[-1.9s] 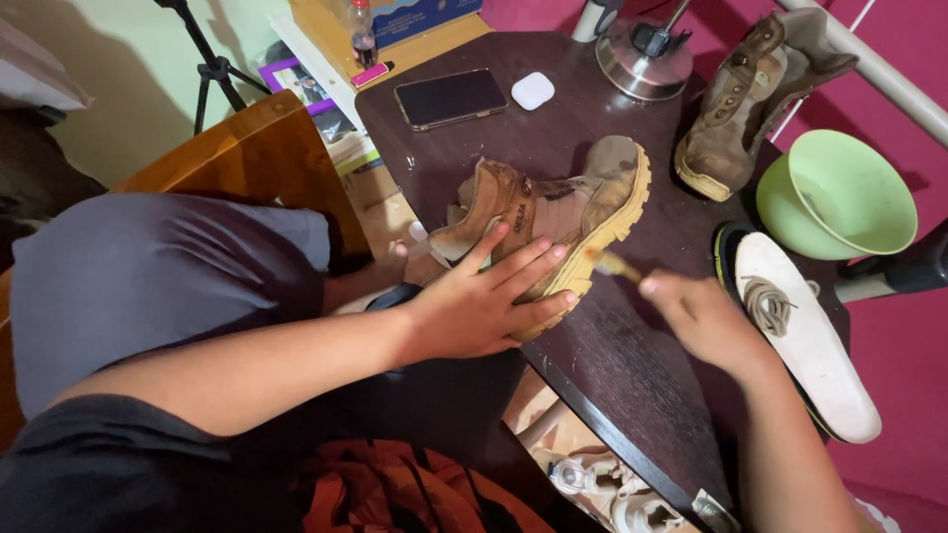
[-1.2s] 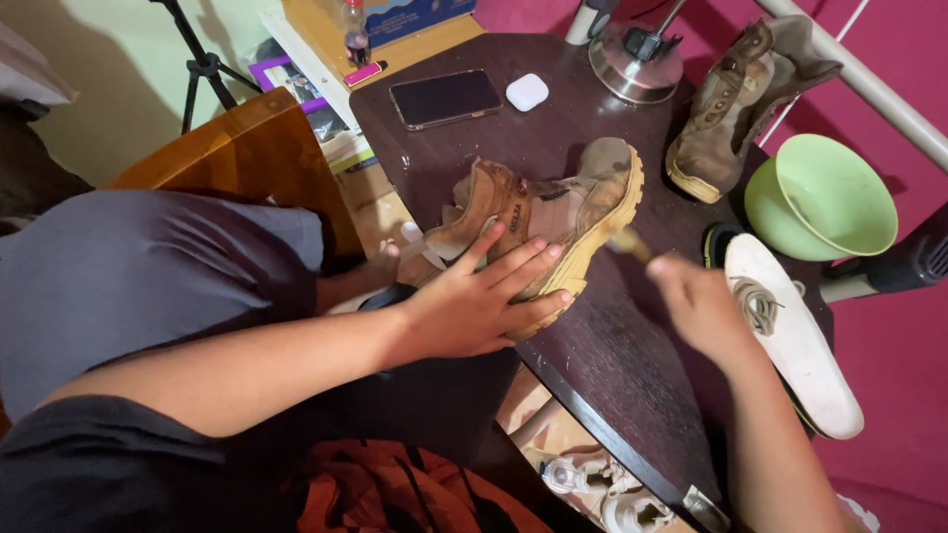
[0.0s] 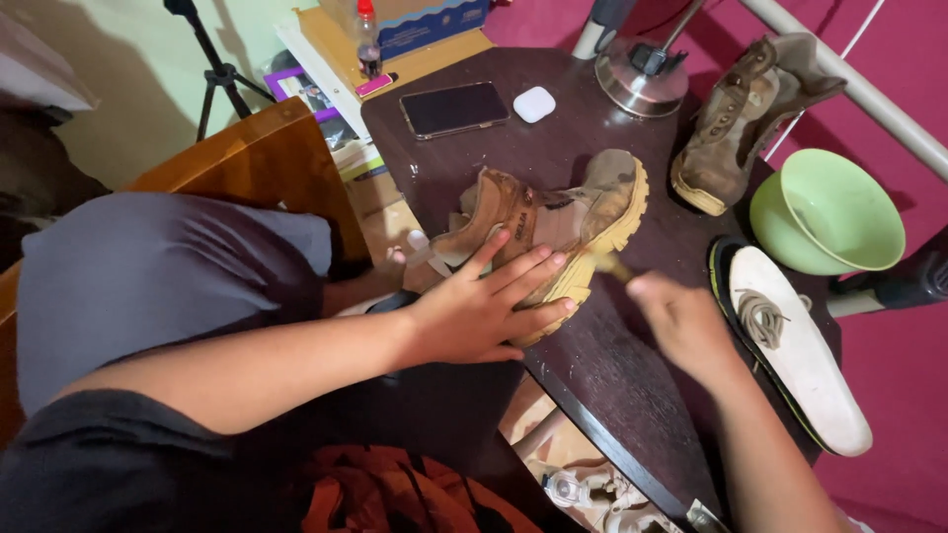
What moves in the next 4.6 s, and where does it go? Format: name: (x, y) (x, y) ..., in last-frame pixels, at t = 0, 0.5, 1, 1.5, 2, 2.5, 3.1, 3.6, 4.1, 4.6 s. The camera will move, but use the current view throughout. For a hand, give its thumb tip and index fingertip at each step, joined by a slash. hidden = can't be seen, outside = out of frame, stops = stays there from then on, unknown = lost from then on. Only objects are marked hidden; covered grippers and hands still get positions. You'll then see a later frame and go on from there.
brown boot with tan sole: (548, 230) (547, 216) (542, 216) stops
yellow toothbrush: (619, 271) (629, 262) (657, 241) (617, 271) (672, 226) (618, 262) (650, 238) (666, 231) (623, 257) (663, 237)
left hand: (518, 351)/(574, 307) (494, 321)/(547, 287) (494, 321)/(528, 282) (468, 278)/(557, 252) (496, 305)/(556, 245) stops
right hand: (626, 282)/(627, 297) (644, 278)/(642, 290) (669, 260)/(665, 277) (643, 275)/(641, 286) (679, 244)/(682, 256) (632, 271)/(627, 278) (657, 248)/(652, 258) (677, 241)/(673, 254) (632, 262)/(645, 265) (674, 252)/(687, 265)

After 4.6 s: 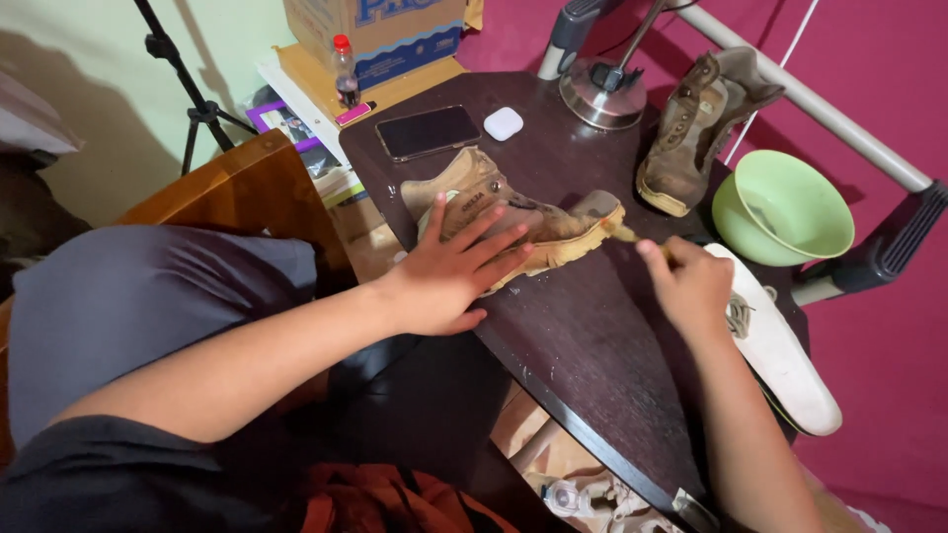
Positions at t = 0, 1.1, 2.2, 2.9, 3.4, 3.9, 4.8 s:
yellow toothbrush: (633, 238) (641, 236) (638, 265) (652, 233) (642, 233) (611, 253) (643, 239)
left hand: (476, 313)/(527, 249) (477, 312)/(529, 250) (478, 314)/(542, 282) (451, 286)/(523, 267) (455, 286)/(522, 264) (457, 302)/(523, 264) (459, 303)/(522, 264)
right hand: (643, 252)/(657, 264) (653, 250)/(659, 269) (651, 262)/(651, 281) (663, 242)/(656, 267) (643, 246)/(638, 270) (628, 262)/(626, 269) (657, 248)/(659, 256)

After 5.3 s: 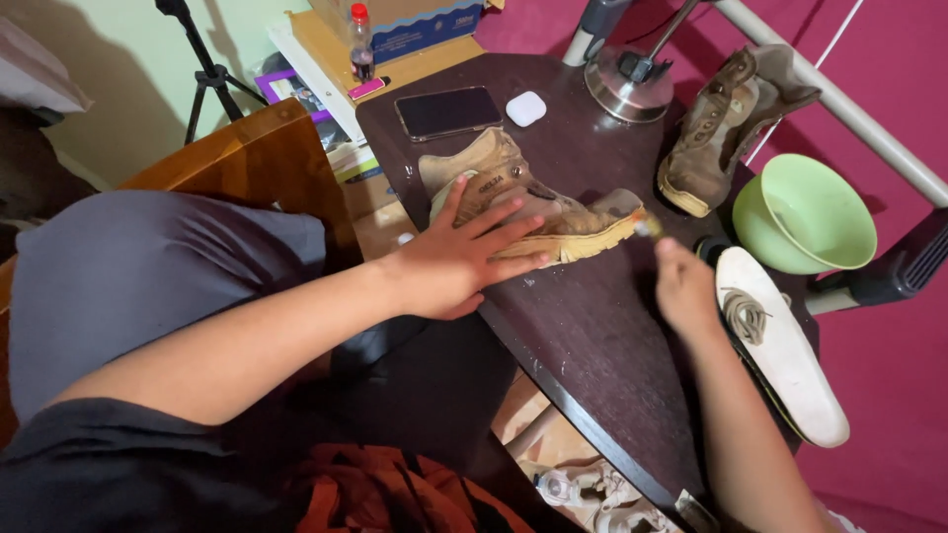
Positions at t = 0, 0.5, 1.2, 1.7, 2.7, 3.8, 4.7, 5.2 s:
yellow toothbrush: (656, 232) (623, 258) (643, 239) (625, 254) (654, 236) (617, 259) (636, 249) (654, 235)
right hand: (665, 244)/(657, 258) (631, 267)/(625, 285) (649, 249)/(646, 258) (633, 262)/(629, 278) (664, 248)/(656, 263) (645, 271)/(642, 261) (656, 265)/(649, 250) (669, 254)/(669, 241)

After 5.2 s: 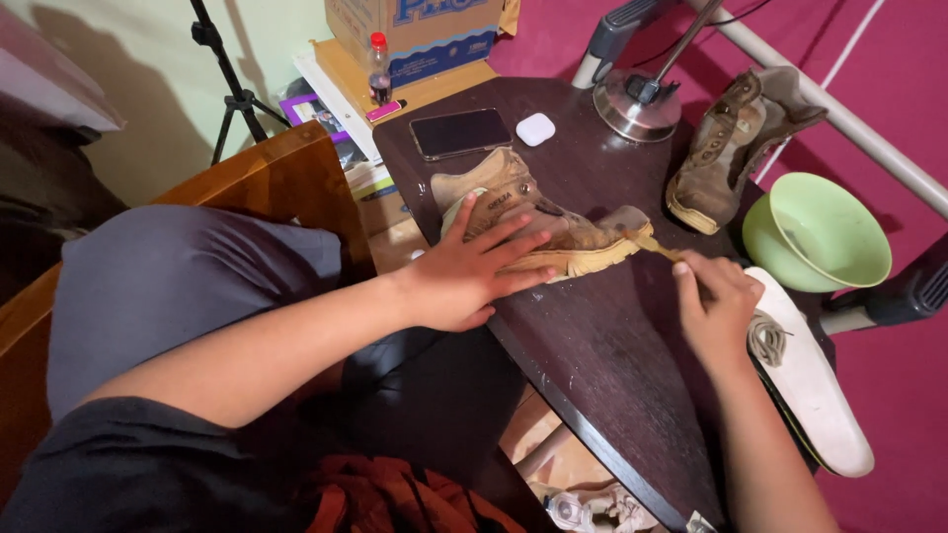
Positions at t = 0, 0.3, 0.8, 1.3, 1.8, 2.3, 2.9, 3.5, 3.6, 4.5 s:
yellow toothbrush: (664, 252) (656, 263) (637, 278) (662, 257) (660, 255) (618, 277) (644, 267) (667, 253) (647, 262) (655, 258)
right hand: (679, 271)/(679, 258) (669, 273)/(663, 267) (657, 286)/(651, 270) (679, 275)/(676, 260) (675, 272)/(670, 260) (641, 289)/(633, 275) (657, 277)/(646, 269) (677, 264)/(666, 255) (658, 271)/(647, 262) (665, 267)/(655, 262)

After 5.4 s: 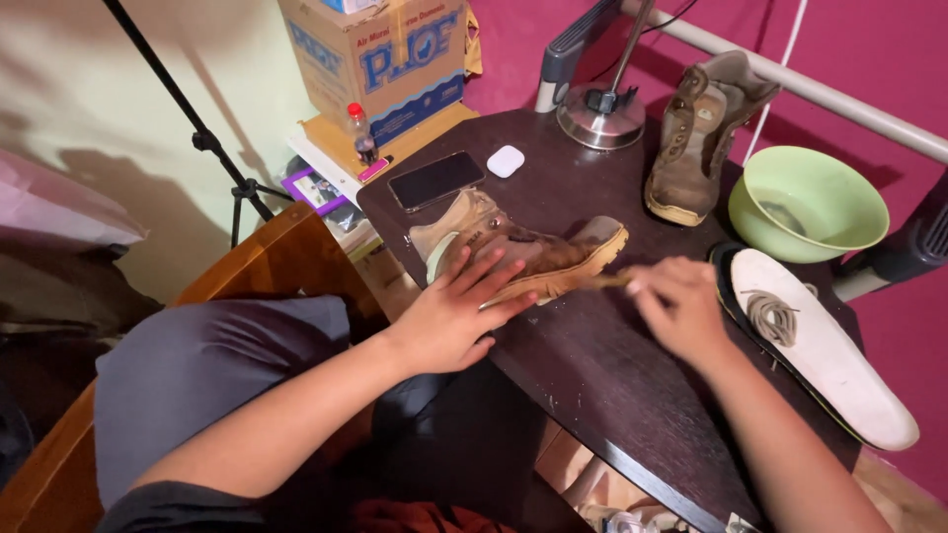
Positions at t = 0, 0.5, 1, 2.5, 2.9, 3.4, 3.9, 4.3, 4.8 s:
yellow toothbrush: (615, 280) (618, 281) (634, 271) (624, 284) (647, 255) (646, 255) (633, 268) (641, 263) (627, 278)
left hand: (489, 342)/(536, 298) (492, 342)/(537, 297) (493, 341)/(536, 298) (498, 340)/(540, 298) (494, 337)/(539, 294) (493, 336)/(538, 294) (494, 334)/(536, 296) (499, 330)/(535, 298) (510, 334)/(525, 288)
right hand: (633, 286)/(625, 280) (635, 287)/(625, 282) (651, 279)/(640, 277) (639, 286)/(633, 281) (662, 266)/(655, 259) (657, 265)/(648, 262) (645, 275)/(636, 265) (652, 271)/(641, 264) (637, 282)/(626, 275)

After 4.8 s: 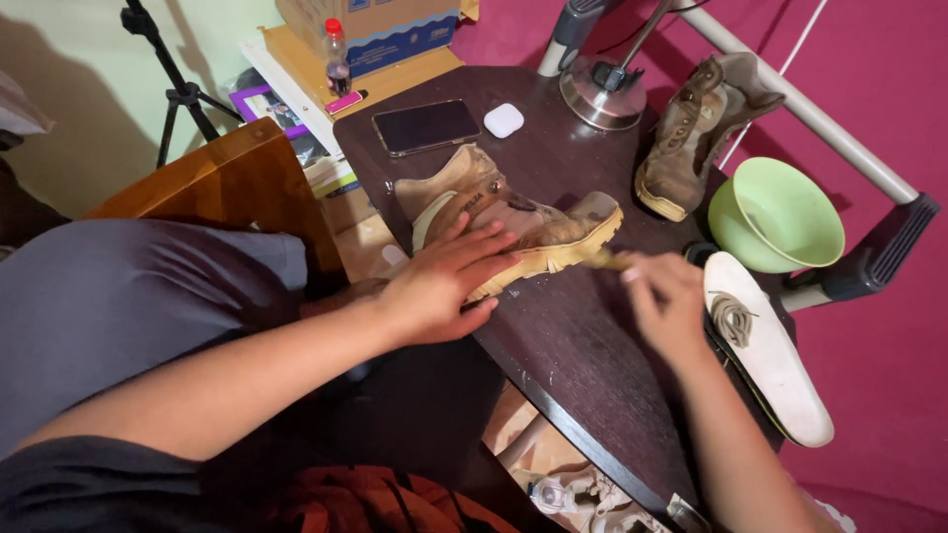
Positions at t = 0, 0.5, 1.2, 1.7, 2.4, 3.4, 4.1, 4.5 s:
yellow toothbrush: (616, 264) (645, 234) (639, 237) (630, 243) (607, 277) (608, 278) (608, 294) (638, 241)
left hand: (496, 305)/(522, 258) (514, 318)/(528, 276) (498, 319)/(529, 287) stops
right hand: (625, 270)/(616, 261) (661, 255)/(652, 239) (642, 253)/(636, 230) (633, 266)/(630, 245) (630, 302)/(612, 281) (635, 307)/(614, 287) (644, 317)/(619, 299) (657, 262)/(645, 245)

